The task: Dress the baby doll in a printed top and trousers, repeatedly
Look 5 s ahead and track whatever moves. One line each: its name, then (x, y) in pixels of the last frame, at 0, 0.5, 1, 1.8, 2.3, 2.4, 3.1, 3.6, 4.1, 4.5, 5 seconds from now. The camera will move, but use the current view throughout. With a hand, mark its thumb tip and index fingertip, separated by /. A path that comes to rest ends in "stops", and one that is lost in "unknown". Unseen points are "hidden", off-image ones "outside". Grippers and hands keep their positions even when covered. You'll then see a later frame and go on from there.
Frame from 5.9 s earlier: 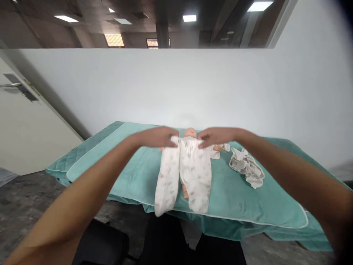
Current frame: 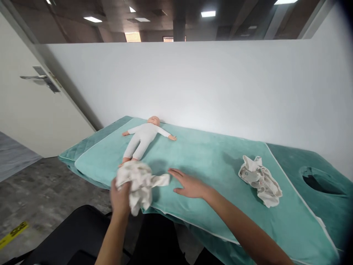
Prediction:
white baby top with teal print: (257, 177) (257, 177) (257, 177) (251, 175) (256, 195) (268, 217) (198, 168) (201, 157) (186, 166) (194, 158) (199, 146)
white baby trousers with teal print: (268, 191) (268, 191) (268, 191) (262, 189) (261, 168) (267, 167) (291, 211) stops
right hand: (176, 193)/(169, 171) (236, 185)/(232, 175) (266, 172)/(273, 180) (262, 169)/(266, 160) (276, 212)/(268, 207) (291, 221)/(277, 207) (201, 185)/(201, 185) (201, 144)/(203, 141) (204, 147)/(200, 147) (207, 135)/(203, 134) (208, 121)/(208, 122)

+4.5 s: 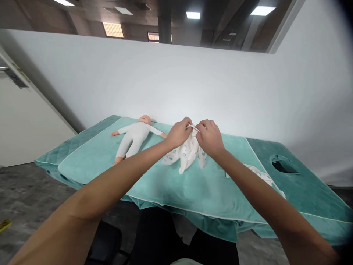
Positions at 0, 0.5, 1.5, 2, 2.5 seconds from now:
white baby top with teal print: (188, 152) (191, 141) (185, 156) (190, 163) (184, 158)
left hand: (190, 127)/(193, 125) (188, 116)/(189, 116) (170, 131)/(174, 129) (175, 137)/(172, 141) (173, 138)/(170, 138)
right hand: (198, 130)/(195, 129) (198, 119)/(198, 120) (213, 146)/(211, 143) (213, 146)/(215, 150) (202, 144)/(205, 145)

